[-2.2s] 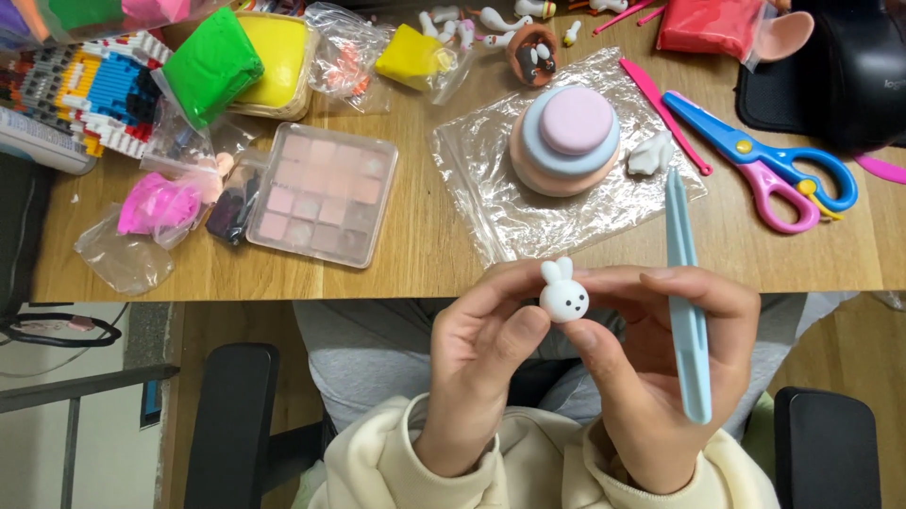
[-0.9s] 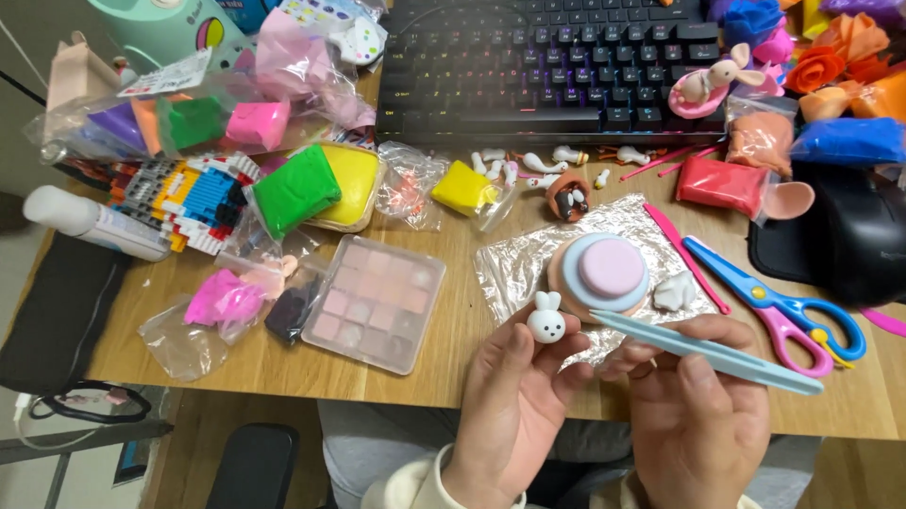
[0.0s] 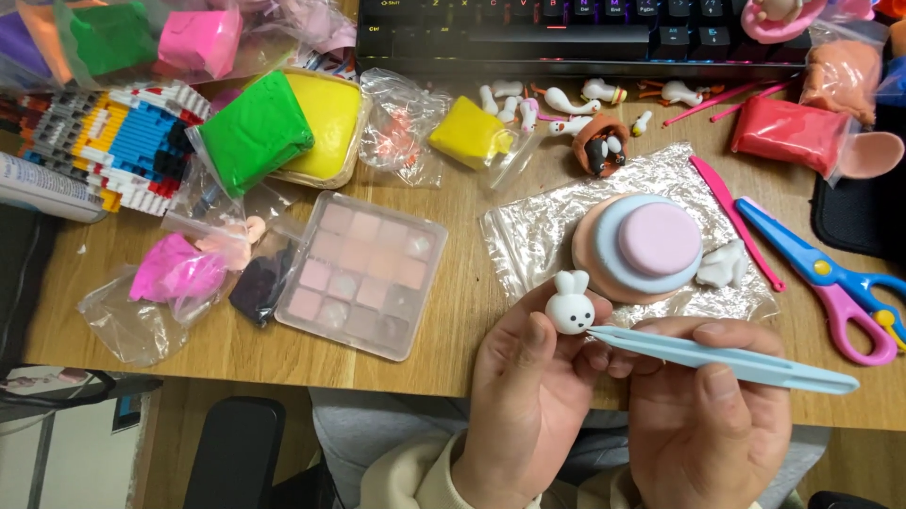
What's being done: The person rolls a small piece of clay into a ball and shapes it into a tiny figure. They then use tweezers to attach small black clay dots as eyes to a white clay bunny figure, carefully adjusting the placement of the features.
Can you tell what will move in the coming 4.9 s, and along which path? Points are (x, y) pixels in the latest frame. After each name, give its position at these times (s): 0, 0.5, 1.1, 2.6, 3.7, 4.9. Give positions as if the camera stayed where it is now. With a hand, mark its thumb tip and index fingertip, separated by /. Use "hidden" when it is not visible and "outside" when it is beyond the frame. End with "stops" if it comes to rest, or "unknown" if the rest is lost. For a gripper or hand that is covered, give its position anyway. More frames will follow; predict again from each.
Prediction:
light blue tweezers: (723, 361) (726, 356) (722, 353) (721, 351) (724, 357) (696, 369)
left hand: (540, 320)/(576, 276) (542, 323)/(579, 276) (541, 325)/(578, 277) (540, 324)/(577, 276) (534, 316)/(580, 276) (551, 335)/(576, 284)
right hand: (712, 370)/(700, 341) (713, 369)/(702, 337) (712, 362)/(700, 333) (709, 360)/(698, 334) (717, 368)/(703, 339) (592, 360)/(700, 352)

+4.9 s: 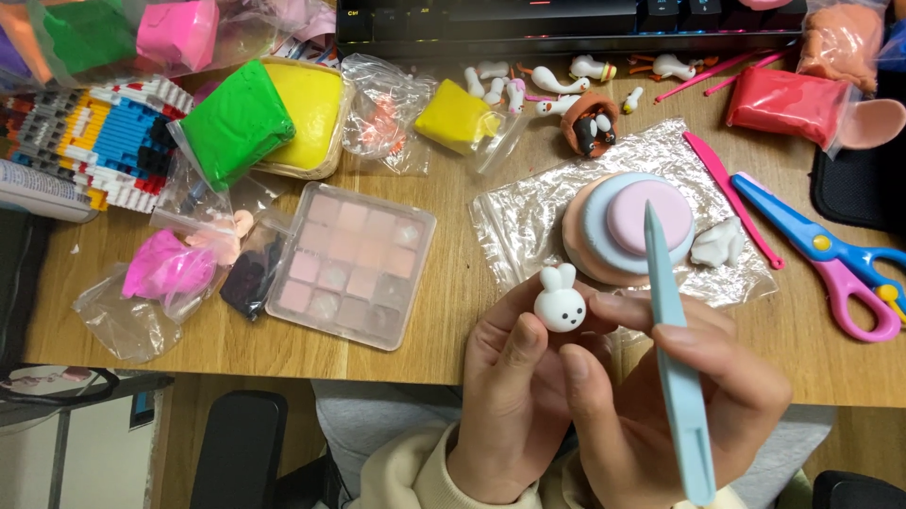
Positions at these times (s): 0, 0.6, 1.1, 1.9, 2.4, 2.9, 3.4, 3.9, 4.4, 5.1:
light blue tweezers: (675, 353) (637, 368) (621, 380) (621, 387) (631, 395) (646, 409) (691, 407) (699, 398) (743, 375) (716, 371)
right hand: (572, 347)/(678, 336) (574, 348)/(640, 363) (574, 353)/(619, 392) (580, 359)/(621, 396) (570, 344)/(641, 401) (598, 423)/(596, 363) (652, 417)/(623, 369) (669, 399)/(692, 414) (762, 390)/(715, 352) (702, 376)/(693, 337)

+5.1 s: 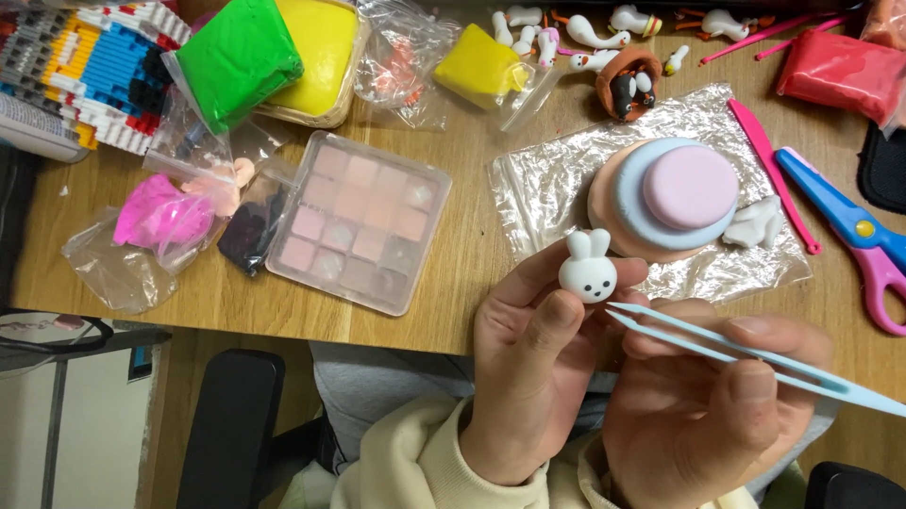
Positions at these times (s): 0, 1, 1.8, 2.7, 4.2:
white clay bunny head: (587, 274) (591, 275) (592, 274) (593, 272) (605, 287)
light blue tweezers: (762, 365) (753, 334) (753, 330) (754, 328) (732, 308)
left hand: (568, 301)/(592, 236) (565, 296)/(603, 238) (567, 294)/(605, 238) (569, 293)/(603, 235) (584, 315)/(610, 250)
right hand: (747, 370)/(737, 327) (758, 348)/(736, 316) (752, 343)/(731, 308) (754, 343)/(735, 309) (648, 327)/(706, 268)

